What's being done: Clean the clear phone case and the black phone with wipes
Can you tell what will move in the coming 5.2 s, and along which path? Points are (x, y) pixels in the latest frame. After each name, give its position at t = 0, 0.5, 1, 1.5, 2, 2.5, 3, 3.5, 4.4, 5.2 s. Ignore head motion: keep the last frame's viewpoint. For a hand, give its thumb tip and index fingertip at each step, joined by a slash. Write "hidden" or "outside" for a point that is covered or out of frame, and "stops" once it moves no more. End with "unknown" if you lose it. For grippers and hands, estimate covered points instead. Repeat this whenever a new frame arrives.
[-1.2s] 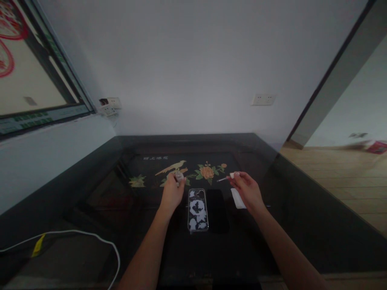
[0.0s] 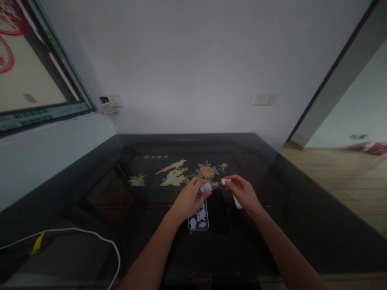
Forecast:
small clear spray bottle: (207, 187) (209, 190) (210, 192) (210, 191) (211, 194) (208, 189) (209, 195) (209, 196) (201, 185) (181, 182)
white spray nozzle with tube: (225, 181) (220, 189) (222, 191) (223, 190) (223, 194) (221, 186) (220, 188) (220, 189) (204, 176) (181, 175)
left hand: (210, 192)/(211, 184) (211, 195)/(213, 186) (213, 198)/(215, 186) (212, 196)/(216, 186) (214, 200)/(217, 188) (212, 194)/(215, 187) (214, 201)/(213, 194) (214, 202)/(212, 195) (206, 189)/(202, 184) (184, 182)/(180, 181)
right hand: (225, 181)/(225, 181) (220, 186)/(223, 189) (222, 184)/(223, 196) (225, 183)/(220, 190) (221, 185)/(225, 201) (221, 189)/(219, 185) (223, 186)/(219, 187) (218, 190)/(218, 189) (220, 186)/(218, 181) (227, 185)/(226, 182)

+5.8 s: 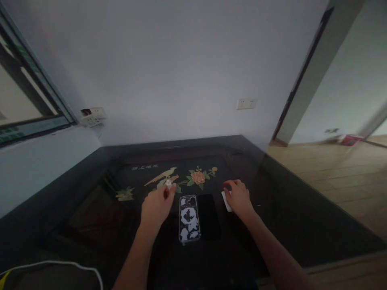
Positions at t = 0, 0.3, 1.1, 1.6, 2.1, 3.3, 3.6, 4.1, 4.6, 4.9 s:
clear patterned phone case: (189, 218) (189, 218) (187, 216) (203, 222) (199, 212) (199, 208) (198, 209) (196, 205) (194, 207) (185, 210)
white wipe: (227, 201) (228, 200) (217, 198) (211, 191) (192, 199) (204, 191) (198, 197) (198, 214) (205, 195) (207, 186)
left hand: (175, 186)/(171, 198) (185, 209)/(175, 218) (186, 205)/(183, 208) (202, 203)/(199, 197) (196, 195)/(196, 188) (195, 194)/(192, 188) (194, 193)/(191, 187) (192, 193)/(190, 188) (193, 191)/(194, 190) (186, 185)/(201, 194)
right hand: (227, 189)/(225, 185) (226, 191)/(227, 187) (222, 186)/(219, 185) (217, 184)/(219, 176) (203, 206)/(199, 203) (209, 192)/(207, 188) (205, 200)/(202, 196) (203, 212)/(203, 210) (212, 189)/(212, 188) (213, 186)/(217, 188)

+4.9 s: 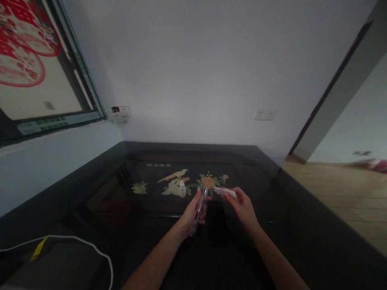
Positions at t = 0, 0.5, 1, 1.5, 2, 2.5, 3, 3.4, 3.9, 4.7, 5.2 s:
clear patterned phone case: (199, 212) (205, 216) (206, 210) (206, 215) (205, 216) (200, 210) (196, 214) (197, 215) (199, 217) stops
white wipe: (226, 192) (217, 199) (208, 232) (227, 188) (212, 203) (211, 218) (225, 191) (223, 194) (221, 195) (227, 191) (230, 189)
left hand: (199, 188)/(211, 200) (203, 192)/(216, 204) (199, 191)/(214, 201) (202, 191)/(216, 204) (205, 192)/(215, 205) (203, 191)/(208, 200) (206, 202)/(194, 199) (205, 205)/(191, 198) (203, 207)/(191, 201) (211, 205)/(199, 195) (230, 218)/(215, 206)
right hand: (226, 193)/(229, 196) (219, 204)/(219, 203) (212, 237)/(210, 230) (230, 190)/(233, 194) (214, 210)/(215, 208) (214, 215)/(216, 212) (228, 191)/(231, 193) (224, 193)/(227, 194) (224, 194)/(226, 195) (230, 190)/(232, 192) (235, 189)/(236, 190)

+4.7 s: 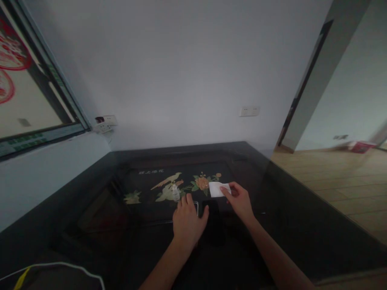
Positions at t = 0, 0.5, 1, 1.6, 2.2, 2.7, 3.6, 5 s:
black phone: (213, 223) (213, 223) (216, 214) (212, 210) (202, 209) (204, 218) (201, 213) (197, 213)
white wipe: (219, 189) (221, 187) (223, 186) (222, 186) (221, 187) (213, 192) (213, 197) (213, 202)
left hand: (204, 205)/(192, 197) (224, 216)/(209, 205) (223, 213)/(208, 206) (218, 200)/(211, 204) (206, 195)/(207, 199) (201, 193)/(215, 195) (194, 188)/(207, 190) (202, 195)/(204, 199)
right hand: (221, 188)/(224, 189) (225, 187)/(227, 187) (226, 186)/(228, 186) (225, 185)/(228, 187) (223, 186)/(227, 188) (215, 195)/(212, 192) (214, 195)/(215, 195) (215, 198)/(214, 197)

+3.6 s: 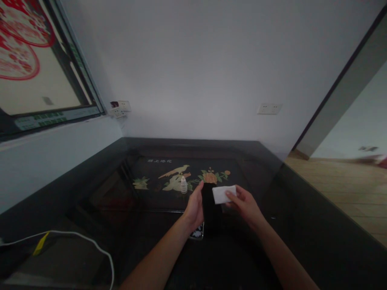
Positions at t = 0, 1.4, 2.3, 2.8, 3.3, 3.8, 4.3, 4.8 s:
white wipe: (223, 194) (224, 200) (227, 190) (214, 212) (219, 225) (234, 185) (213, 215) (229, 210)
left hand: (205, 182)/(218, 186) (212, 190)/(213, 195) (211, 190)/(225, 199) (208, 188)/(221, 196) (208, 188)/(223, 197) (208, 188)/(224, 196) (205, 186)/(220, 192) (207, 187)/(219, 193)
right hand: (226, 192)/(225, 192) (226, 195)/(224, 194) (228, 192)/(226, 189) (217, 215)/(213, 213) (221, 220)/(219, 217) (237, 188)/(236, 186) (216, 220)/(213, 220) (232, 203)/(232, 204)

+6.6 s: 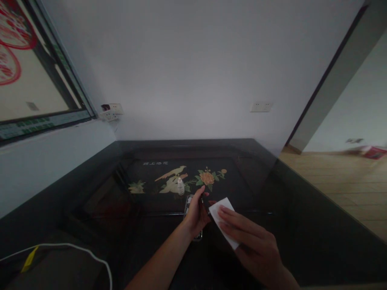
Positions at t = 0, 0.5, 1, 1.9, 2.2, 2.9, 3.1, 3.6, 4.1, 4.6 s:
clear patterned phone case: (189, 203) (189, 203) (189, 203) (189, 203) (189, 203) (189, 203) (189, 203) (195, 219) (196, 217) (208, 215)
black phone: (209, 213) (207, 209) (207, 209) (208, 213) (211, 214) (213, 212) (216, 207) (219, 200) stops
white wipe: (225, 219) (222, 228) (232, 223) (241, 220) stops
left hand: (204, 188)/(210, 195) (201, 186)/(208, 193) (201, 186)/(208, 191) (210, 190)/(210, 190) (207, 190)/(208, 189) (210, 190)/(210, 194) (209, 191)/(209, 198) (195, 200)/(187, 204) (190, 202)/(187, 202) (206, 195)/(203, 199)
right hand: (233, 234)/(220, 225) (230, 240)/(214, 231) (241, 235)/(226, 223) (229, 212)/(221, 210) (219, 202)/(215, 205) (215, 201)/(213, 206) (218, 197)/(215, 200) (220, 191)/(217, 194) (219, 192)/(216, 195) (217, 193)/(215, 195)

